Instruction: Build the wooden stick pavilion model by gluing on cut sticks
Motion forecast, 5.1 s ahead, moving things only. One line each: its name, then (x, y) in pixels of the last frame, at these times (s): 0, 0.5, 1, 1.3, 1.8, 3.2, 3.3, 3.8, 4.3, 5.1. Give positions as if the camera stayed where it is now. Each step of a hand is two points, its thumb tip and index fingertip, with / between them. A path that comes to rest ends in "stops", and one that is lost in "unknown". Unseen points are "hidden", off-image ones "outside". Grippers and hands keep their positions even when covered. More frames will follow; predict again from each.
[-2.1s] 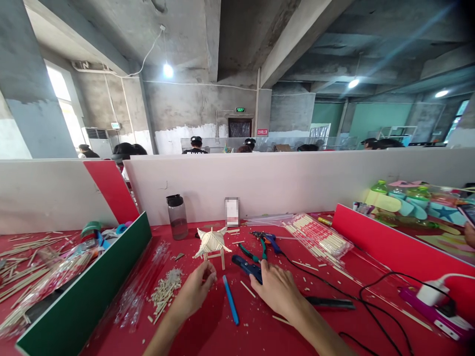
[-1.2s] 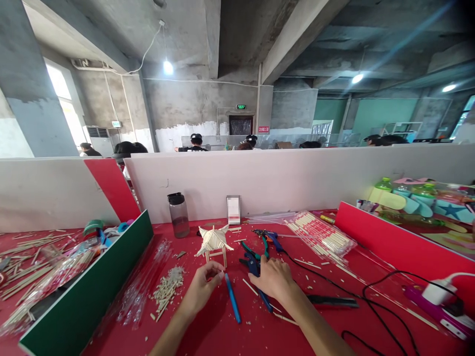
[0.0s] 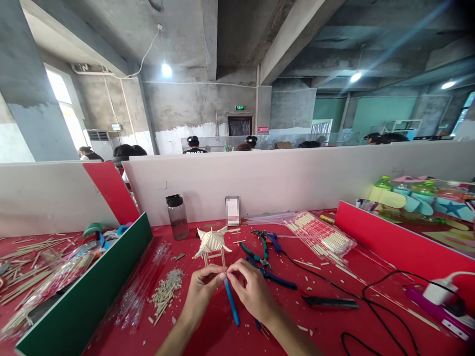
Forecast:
left hand: (226, 275)/(227, 271) (230, 281)/(227, 280) (229, 280)/(226, 282) (228, 276)/(225, 278) (230, 280)/(222, 277) (227, 273)/(223, 273) (228, 274)/(224, 274) (229, 275)/(228, 277) (231, 275)/(229, 283) (231, 282)/(231, 289)
right hand: (230, 274)/(228, 278) (234, 279)/(232, 282) (241, 272)/(240, 274) (239, 267)/(238, 272) (232, 276)/(229, 281) (229, 274)/(227, 276) (229, 273)/(228, 277) (230, 270)/(230, 277) (232, 268)/(231, 275) (272, 239)/(276, 244)

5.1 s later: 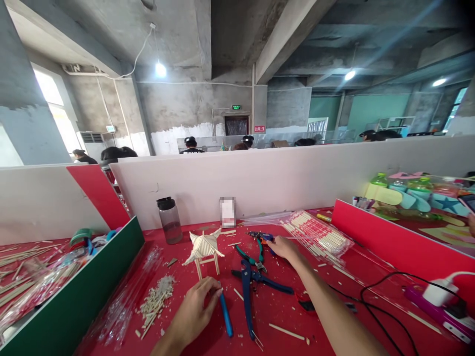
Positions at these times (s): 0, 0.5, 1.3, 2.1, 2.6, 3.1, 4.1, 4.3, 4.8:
blue hot glue gun: (266, 238) (264, 236) (258, 230) (254, 248) (251, 251) (249, 255) (245, 262) (244, 265) (243, 266)
short cut wooden stick: (220, 290) (207, 257) (198, 237) (199, 240) (200, 240) (203, 240) (211, 243) stops
left hand: (223, 291)/(223, 297) (207, 259)/(207, 263) (206, 234)/(206, 240) (206, 237)/(207, 240) stops

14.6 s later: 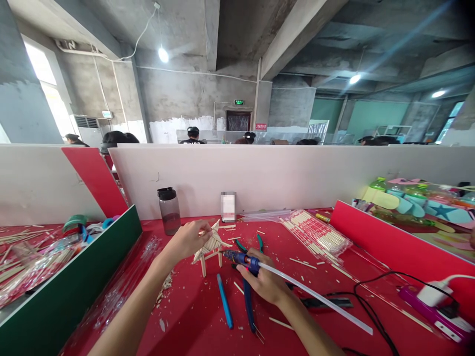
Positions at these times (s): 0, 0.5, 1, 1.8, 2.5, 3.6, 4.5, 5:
blue hot glue gun: (246, 261) (253, 259) (255, 256) (271, 244) stops
short cut wooden stick: (217, 238) (216, 237) (206, 234) (200, 235) hidden (206, 257) stops
right hand: (240, 265)/(244, 271) (255, 264)/(251, 275) (256, 273)/(257, 269) (275, 252)/(277, 254) (272, 246)/(273, 242) (218, 258)/(214, 234) stops

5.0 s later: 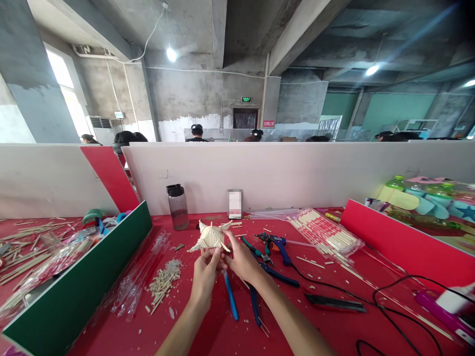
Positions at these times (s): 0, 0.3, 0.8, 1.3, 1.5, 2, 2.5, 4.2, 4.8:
right hand: (221, 253)/(220, 230) (222, 254)/(220, 230) (223, 254)/(220, 230) (223, 254)/(220, 230) (223, 254)/(221, 230) (224, 254)/(221, 230) (224, 254)/(220, 230) (247, 265)/(242, 262) (225, 286)/(221, 286)

